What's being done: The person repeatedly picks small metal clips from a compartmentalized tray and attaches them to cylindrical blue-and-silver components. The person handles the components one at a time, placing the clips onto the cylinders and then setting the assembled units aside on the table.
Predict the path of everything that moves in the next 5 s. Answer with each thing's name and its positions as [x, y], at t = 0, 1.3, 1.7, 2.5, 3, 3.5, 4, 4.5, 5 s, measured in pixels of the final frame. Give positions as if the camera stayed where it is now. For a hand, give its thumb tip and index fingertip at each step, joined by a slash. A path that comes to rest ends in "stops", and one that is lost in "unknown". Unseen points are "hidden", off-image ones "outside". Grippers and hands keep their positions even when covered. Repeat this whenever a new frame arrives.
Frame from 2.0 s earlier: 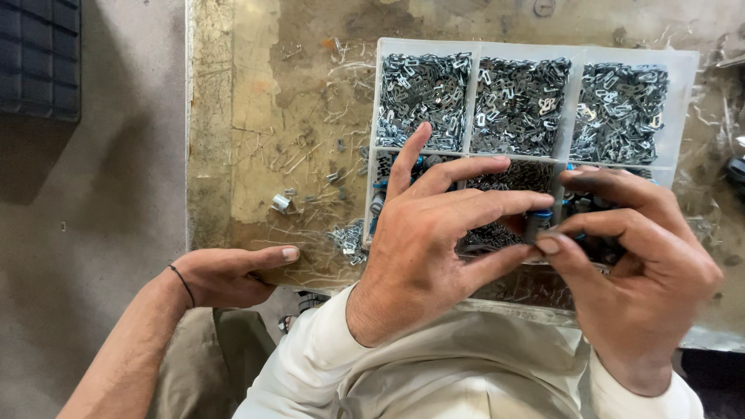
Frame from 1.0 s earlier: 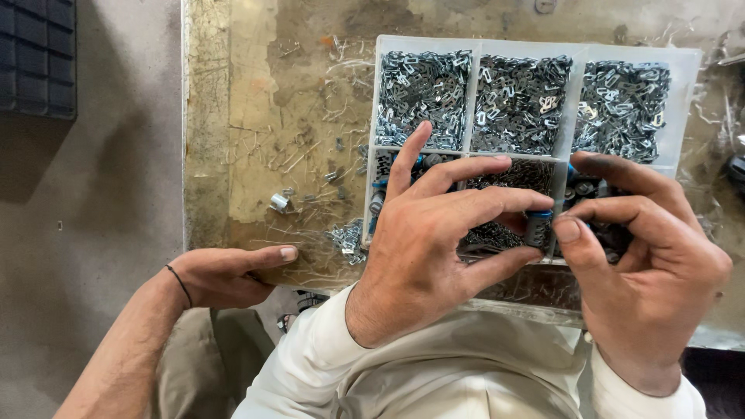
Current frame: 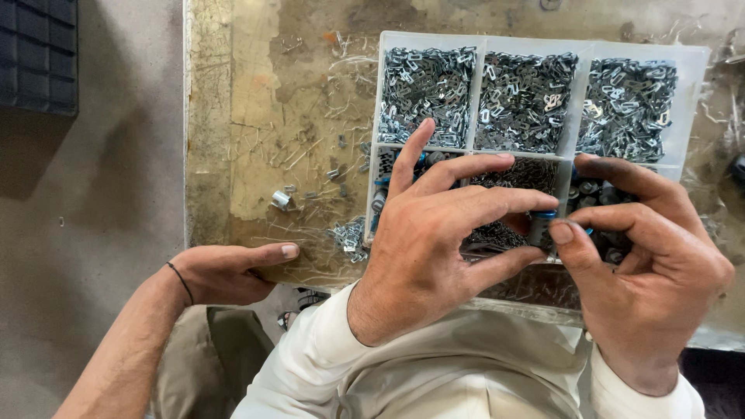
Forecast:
grey lock cylinder with blue cap: [541, 228] [542, 362] [499, 368] [496, 372] [470, 338] [463, 337] [464, 338] [462, 320] [478, 323]
bunch of black-headed keys: hidden hidden outside [649, 245] [637, 260] stops
left hand: [540, 258]/[551, 201] [540, 387]/[553, 342] [492, 395]/[499, 348] [493, 398]/[499, 352] [470, 363]/[471, 316] [467, 365]/[466, 311] [468, 362]/[468, 311] [462, 348]/[463, 301] [479, 352]/[480, 302]
right hand: [556, 222]/[574, 211] outside outside [659, 229]/[679, 217] [521, 297]/[526, 272] [520, 289]/[526, 269] [510, 303]/[506, 282] [523, 304]/[539, 286] [530, 306]/[537, 292]

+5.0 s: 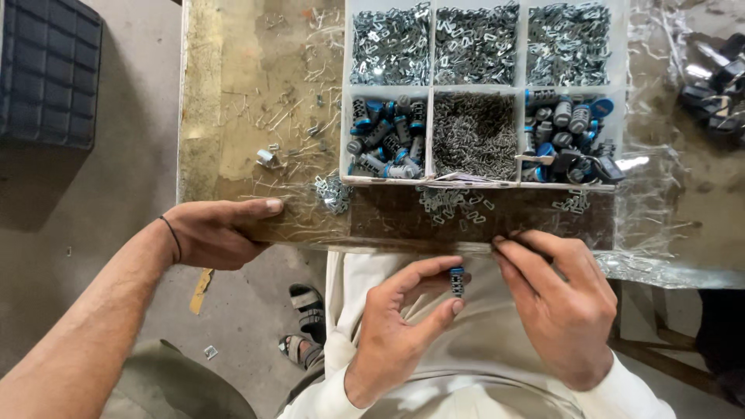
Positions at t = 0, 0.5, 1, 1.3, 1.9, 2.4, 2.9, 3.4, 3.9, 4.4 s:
grey lock cylinder with blue cap: [458, 282] [464, 291] [469, 298] [467, 300] [461, 296] [451, 280] [465, 292] [474, 299] [480, 303] [481, 303]
left hand: [461, 308]/[458, 264] [469, 319]/[462, 269] [470, 323]/[468, 273] [466, 324]/[469, 276] [463, 323]/[459, 274] [454, 307]/[448, 259] [469, 320]/[466, 268] [477, 326]/[473, 275] [483, 331]/[479, 281] [485, 330]/[480, 282]
right hand: [504, 261]/[506, 240] [484, 299]/[491, 284] [486, 304]/[493, 289] [483, 304]/[485, 286] [474, 288]/[480, 266] [472, 289]/[474, 271] [479, 298]/[485, 281] [501, 299]/[501, 280] [557, 248]/[564, 223] [549, 252]/[560, 225]

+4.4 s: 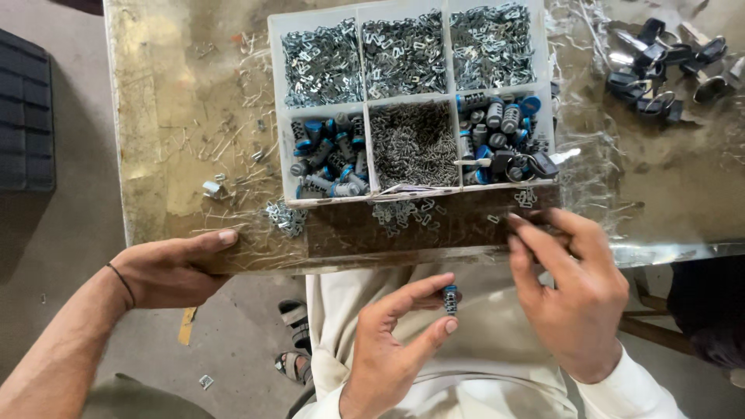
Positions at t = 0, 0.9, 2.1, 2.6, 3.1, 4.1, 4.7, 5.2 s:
grey lock cylinder with blue cap: [451, 300] [445, 295] [440, 297] [442, 296] [443, 297] [438, 294] [437, 296] [431, 293]
small metal clip: [494, 219] [494, 219] [501, 243] [457, 295] hidden hidden hidden hidden
left hand: [456, 327]/[449, 279] [449, 322]/[441, 272] [448, 324]/[438, 274] [449, 322]/[439, 272] [442, 325]/[441, 272] [441, 323]/[433, 271] [444, 323]/[433, 273] [439, 318]/[427, 270]
right hand: [512, 242]/[518, 215] [466, 307]/[472, 291] [507, 250]/[510, 233] [469, 301]/[470, 282] [459, 304]/[458, 285] [460, 301]/[464, 279] [458, 310]/[461, 290] [465, 253]/[462, 225]

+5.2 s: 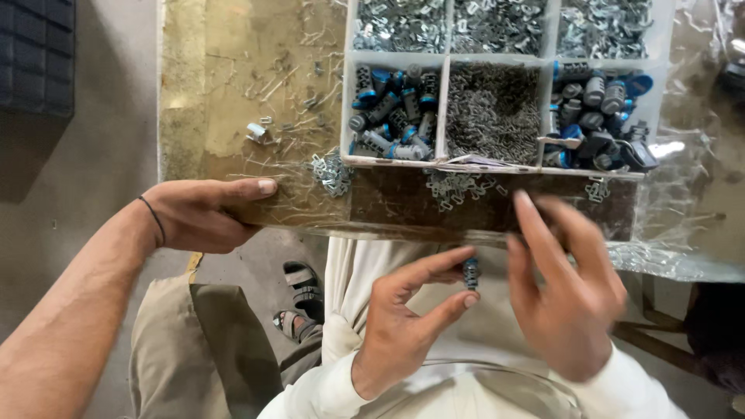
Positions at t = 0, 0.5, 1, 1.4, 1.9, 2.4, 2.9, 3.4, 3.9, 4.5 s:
grey lock cylinder with blue cap: [470, 275] [467, 268] [479, 279] [482, 280] [479, 287] [482, 294] [479, 290] [485, 284] [491, 256] [501, 274]
bunch of black-headed keys: [602, 150] [602, 150] [602, 150] [602, 150] [602, 150] [602, 150] [602, 150] [602, 150] [626, 235] [534, 272]
small metal clip: [502, 189] [488, 269] [485, 286] hidden hidden hidden hidden hidden hidden hidden
left hand: [475, 302]/[468, 249] [473, 298]/[464, 245] [480, 305]/[479, 252] [483, 308]/[481, 252] [481, 300]/[489, 267] [475, 302]/[491, 277] [480, 302]/[494, 282] [479, 289]/[492, 269] [482, 262]/[495, 241] [488, 277]/[504, 259]
right hand: [515, 237]/[520, 206] [506, 278]/[512, 261] [497, 296]/[501, 278] [505, 290]/[502, 266] [495, 297]/[511, 268] [500, 299]/[506, 280] [495, 303]/[506, 292] [514, 282]/[532, 251] [627, 236]/[643, 207] [527, 290]/[529, 257]

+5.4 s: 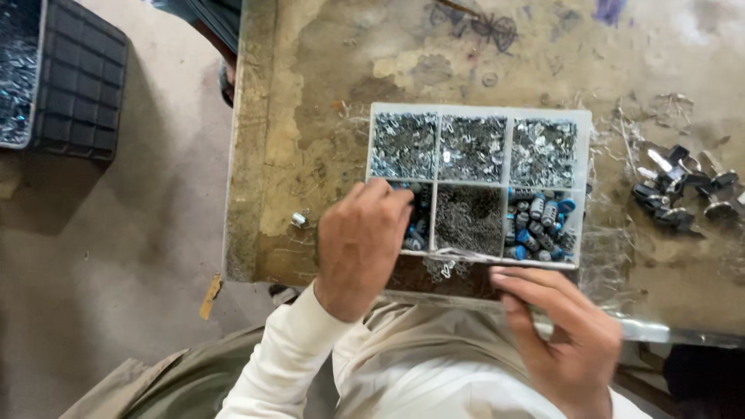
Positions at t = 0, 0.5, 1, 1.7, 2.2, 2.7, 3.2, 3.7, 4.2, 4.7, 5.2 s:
grey lock cylinder with blue cap: hidden [471, 278] [453, 247] [473, 210] [475, 210] [477, 206] stops
left hand: [412, 205]/[409, 195] [459, 282]/[455, 268] [461, 269]/[450, 226] [469, 229]/[474, 191] [472, 232]/[477, 193] [475, 227]/[476, 187] stops
right hand: [507, 293]/[503, 280] [487, 298]/[485, 265] [485, 266]/[501, 232] [489, 227]/[491, 208] [490, 227]/[495, 209] [494, 224]/[497, 210] [488, 220]/[498, 210] [490, 217]/[499, 206] [491, 219]/[494, 204] stops

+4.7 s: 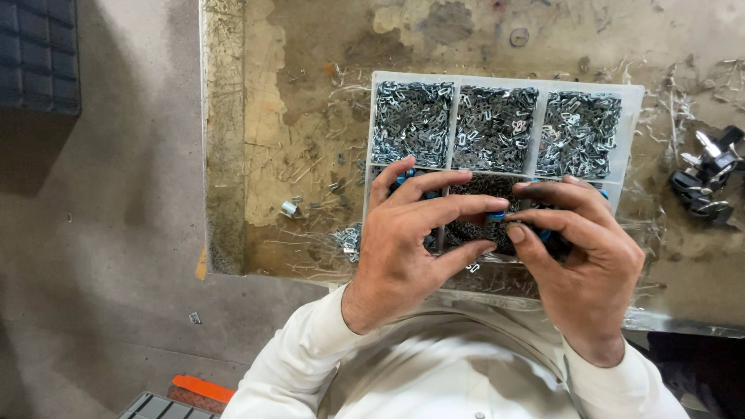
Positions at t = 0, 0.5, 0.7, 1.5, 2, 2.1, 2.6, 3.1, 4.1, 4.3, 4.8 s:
grey lock cylinder with blue cap: [495, 226] [493, 222] [496, 223] [489, 221] [495, 224] [495, 224] [495, 227] [494, 227] [497, 324] [512, 379] [484, 383]
left hand: [491, 251]/[500, 200] [490, 246]/[499, 199] [492, 248]/[500, 200] [488, 243]/[500, 196] [490, 246]/[503, 199] [490, 248]/[504, 198] [489, 249]/[503, 200] [489, 250]/[501, 203] [500, 341]/[505, 304] [508, 398]/[516, 361] [480, 406]/[485, 365]
right hand: [511, 225]/[516, 210] [508, 225]/[510, 208] [512, 229]/[520, 211] [508, 228]/[512, 208] [514, 233]/[520, 215] [513, 237]/[517, 218] [503, 240]/[512, 220] [505, 234]/[516, 219] [670, 225]/[693, 202] outside outside

